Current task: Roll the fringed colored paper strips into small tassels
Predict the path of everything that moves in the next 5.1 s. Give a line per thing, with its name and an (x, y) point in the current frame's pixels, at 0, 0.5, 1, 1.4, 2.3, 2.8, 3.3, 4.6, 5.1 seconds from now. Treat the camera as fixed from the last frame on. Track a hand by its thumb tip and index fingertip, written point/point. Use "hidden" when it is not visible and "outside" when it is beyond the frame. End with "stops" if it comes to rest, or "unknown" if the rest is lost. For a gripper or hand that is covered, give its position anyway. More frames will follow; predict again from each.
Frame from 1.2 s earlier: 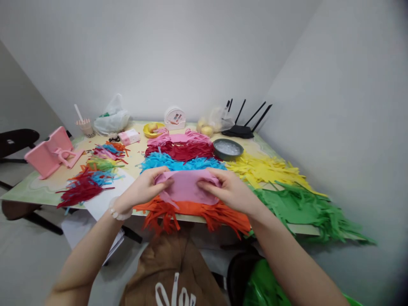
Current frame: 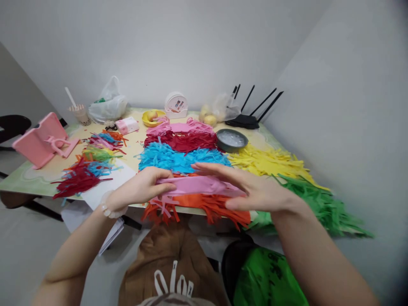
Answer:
pink fringed paper strip: (190, 185) (188, 182) (186, 180) (189, 182) (192, 183) (190, 185) (191, 183) (185, 170) (189, 178)
left hand: (179, 187)/(169, 195) (171, 180)/(177, 181) (175, 181)/(167, 180) (166, 183)/(181, 178) (181, 183)/(186, 184) (177, 183)/(182, 183) (181, 183)/(183, 182) (182, 188)/(192, 186) (184, 170)/(192, 165)
right hand: (209, 201)/(191, 175) (205, 181)/(197, 183) (205, 185)/(197, 181) (208, 184)/(198, 177) (207, 184)/(202, 184) (205, 189)/(200, 192) (205, 185)/(200, 184) (189, 190)/(187, 196) (189, 167)/(186, 168)

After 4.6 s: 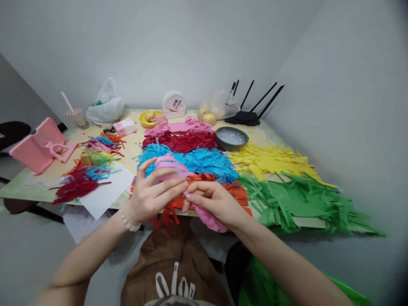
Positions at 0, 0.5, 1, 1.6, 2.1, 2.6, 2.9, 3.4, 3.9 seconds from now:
pink fringed paper strip: (181, 174) (185, 182) (154, 166) (155, 168) (157, 168) (174, 209) (168, 213) (169, 210) (164, 211)
left hand: (178, 192)/(188, 191) (180, 174)/(188, 168) (139, 143)/(142, 149) (153, 151)/(151, 156) (167, 156)/(168, 158) (181, 181)/(183, 183) (178, 188)/(180, 189) (172, 188)/(174, 187) (170, 191)/(170, 194)
right hand: (184, 196)/(183, 202) (184, 171)/(181, 172) (227, 129)/(228, 129) (222, 139)/(224, 136) (211, 136)/(208, 138) (184, 177)/(182, 176) (180, 185)/(181, 184) (174, 187)/(175, 188) (173, 183)/(172, 189)

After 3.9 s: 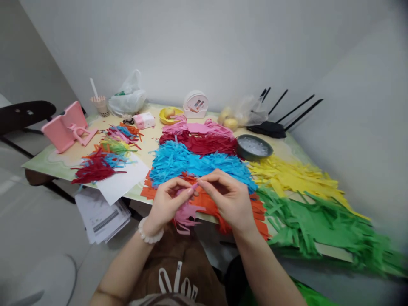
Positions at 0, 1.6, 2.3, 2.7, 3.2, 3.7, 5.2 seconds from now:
pink fringed paper strip: (186, 208) hidden hidden hidden hidden hidden (86, 172)
yellow fringed paper strip: (293, 178) (293, 178) (293, 178) (309, 169) (315, 164) (318, 162) (207, 162)
left hand: (195, 189)/(192, 192) (264, 168)/(257, 169) (301, 178)/(297, 172) (301, 175)/(296, 170) (315, 166)/(308, 160) (318, 149)/(312, 149) (191, 164)/(191, 168)
right hand: (199, 182)/(197, 187) (297, 179)/(299, 176) (310, 184)/(313, 180) (311, 180)/(314, 176) (293, 179)/(296, 176) (287, 175)/(289, 171) (229, 169)/(222, 169)

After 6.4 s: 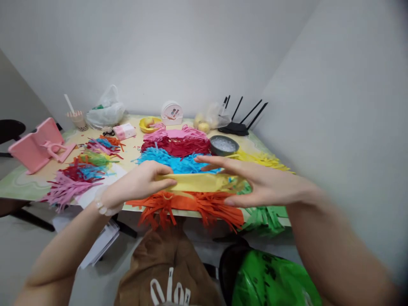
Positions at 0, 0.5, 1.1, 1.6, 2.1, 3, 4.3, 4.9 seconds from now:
yellow fringed paper strip: (193, 182) (186, 178) (187, 178) (187, 179) (188, 181) (188, 180) (179, 169) (142, 161)
left hand: (178, 182)/(162, 189) (173, 175)/(169, 178) (174, 179)/(166, 180) (173, 177)/(173, 177) (176, 180)/(171, 180) (173, 185)/(180, 185) (175, 170)/(184, 167) (132, 138)/(135, 143)
right hand: (213, 194)/(192, 163) (201, 180)/(205, 179) (207, 179)/(206, 184) (206, 180)/(204, 181) (209, 185)/(203, 189) (203, 182)/(201, 182) (182, 168)/(180, 170) (217, 137)/(219, 136)

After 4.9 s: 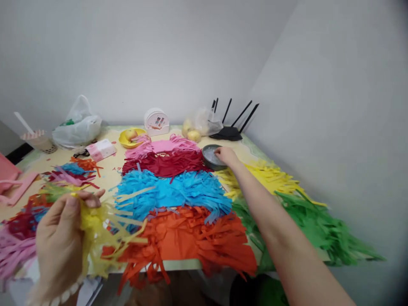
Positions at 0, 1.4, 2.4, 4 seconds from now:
yellow fringed paper strip: (101, 229) (142, 303) outside hidden
left hand: (80, 194)/(88, 198) (162, 281)/(165, 280) (153, 295)/(155, 283) (218, 235)/(216, 227)
right hand: (210, 150)/(212, 149) (165, 289)/(166, 280) (149, 287)/(148, 297) (351, 255)/(332, 245)

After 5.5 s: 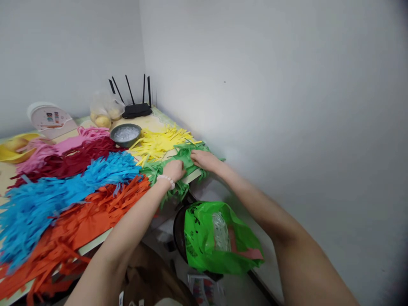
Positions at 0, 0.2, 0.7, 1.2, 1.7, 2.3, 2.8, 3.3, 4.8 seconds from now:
green fringed paper strip: (188, 162) (188, 162) (188, 162) (188, 163) (187, 163) (173, 159) (110, 138) (41, 176) (58, 207)
left hand: (187, 172)/(182, 169) (186, 172)/(182, 168) (183, 169)/(180, 166) (184, 168)/(180, 166) (183, 167)/(180, 165) (162, 151)/(162, 153) (81, 121)/(84, 126) outside outside
right hand: (194, 162)/(192, 163) (193, 161)/(192, 162) (193, 165)/(190, 161) (195, 161)/(193, 161) (194, 162)/(194, 163) (185, 174)/(180, 172) (181, 171)/(176, 167) (79, 203)/(71, 186) (25, 223)/outside

